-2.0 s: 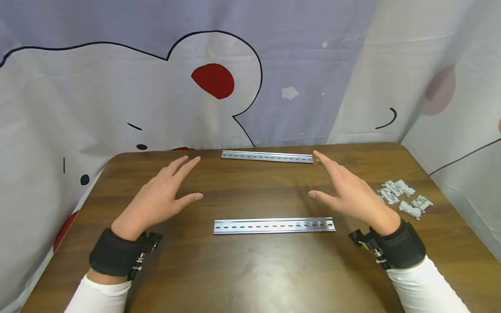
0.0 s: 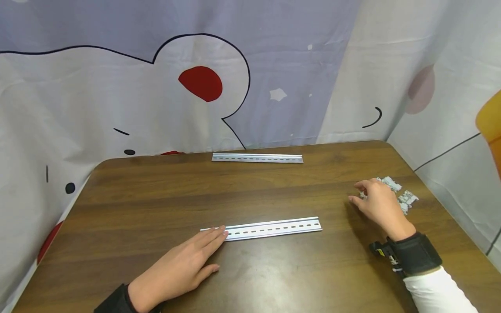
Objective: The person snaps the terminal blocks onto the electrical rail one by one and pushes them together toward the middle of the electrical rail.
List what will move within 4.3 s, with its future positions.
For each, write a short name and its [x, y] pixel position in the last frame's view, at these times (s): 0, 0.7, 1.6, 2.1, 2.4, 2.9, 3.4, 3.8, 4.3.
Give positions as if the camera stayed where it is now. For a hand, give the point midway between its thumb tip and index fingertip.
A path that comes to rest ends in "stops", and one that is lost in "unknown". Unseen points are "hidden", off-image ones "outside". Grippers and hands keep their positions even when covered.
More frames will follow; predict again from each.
small gray terminal block: [363, 196] [367, 197] [372, 195] [351, 200] [337, 204] [323, 214] [319, 218] stops
right hand: [347, 192] [358, 198] [370, 191] [351, 190] [336, 198] [321, 208] [316, 211] stops

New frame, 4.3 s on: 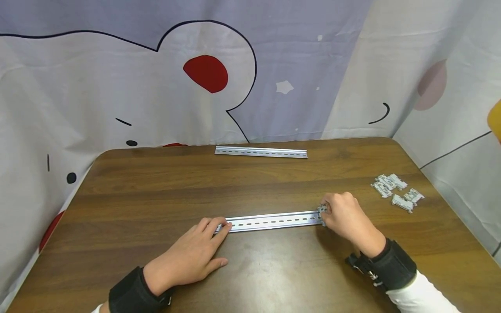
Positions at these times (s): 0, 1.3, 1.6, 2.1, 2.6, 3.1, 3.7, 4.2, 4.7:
small gray terminal block: [323, 215] [323, 215] [324, 215] [324, 215] [311, 216] [299, 217] [286, 218] [276, 219] [268, 219]
right hand: [320, 207] [315, 206] [318, 210] [318, 210] [306, 211] [294, 212] [283, 214] [271, 215] [264, 216]

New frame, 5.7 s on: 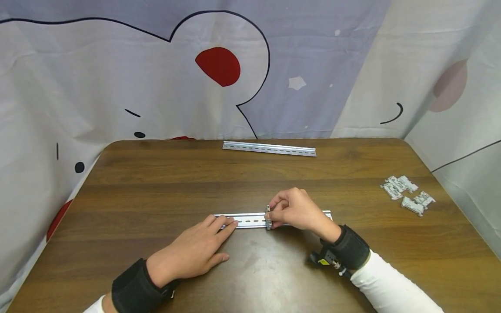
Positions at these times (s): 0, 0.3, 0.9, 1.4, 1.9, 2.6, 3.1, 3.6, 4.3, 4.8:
right hand: [265, 213] [264, 213] [275, 199] [312, 172] [348, 161] [381, 171] [387, 185] [386, 187] stops

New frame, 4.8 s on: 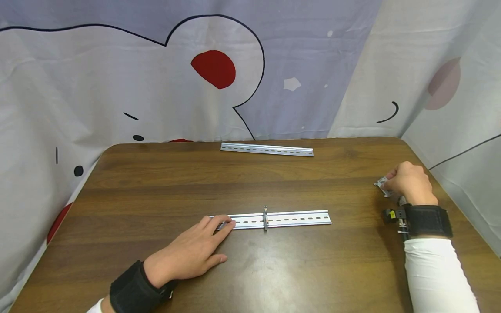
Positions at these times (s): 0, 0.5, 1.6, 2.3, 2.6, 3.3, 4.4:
silver slotted electrical rail: [270, 220] [268, 217] [265, 211] stops
small gray terminal block: [383, 185] [373, 181] [334, 193] [322, 200] stops
right hand: [380, 186] [368, 179] [329, 187] [318, 195] [319, 195] [322, 192] [317, 196]

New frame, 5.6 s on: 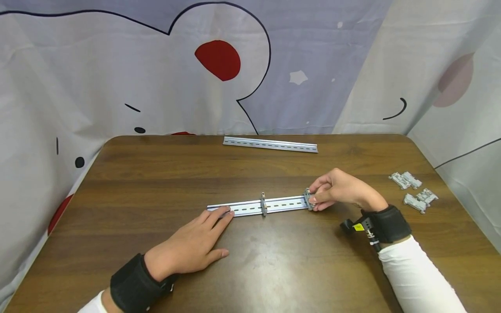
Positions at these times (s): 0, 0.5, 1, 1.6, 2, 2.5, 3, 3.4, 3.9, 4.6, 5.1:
small gray terminal block: [308, 199] [303, 199] [291, 200] [278, 202] [270, 204] stops
right hand: [306, 197] [300, 198] [288, 198] [276, 199] [268, 200] [265, 202] [264, 202] [264, 202] [269, 200] [300, 178] [336, 161]

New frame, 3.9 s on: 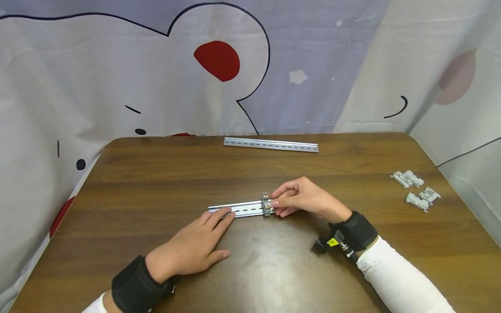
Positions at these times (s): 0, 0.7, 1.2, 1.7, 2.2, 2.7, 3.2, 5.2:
right hand: [270, 200] [301, 178] [337, 161] [361, 158] [376, 159] [387, 162] [398, 163] unknown

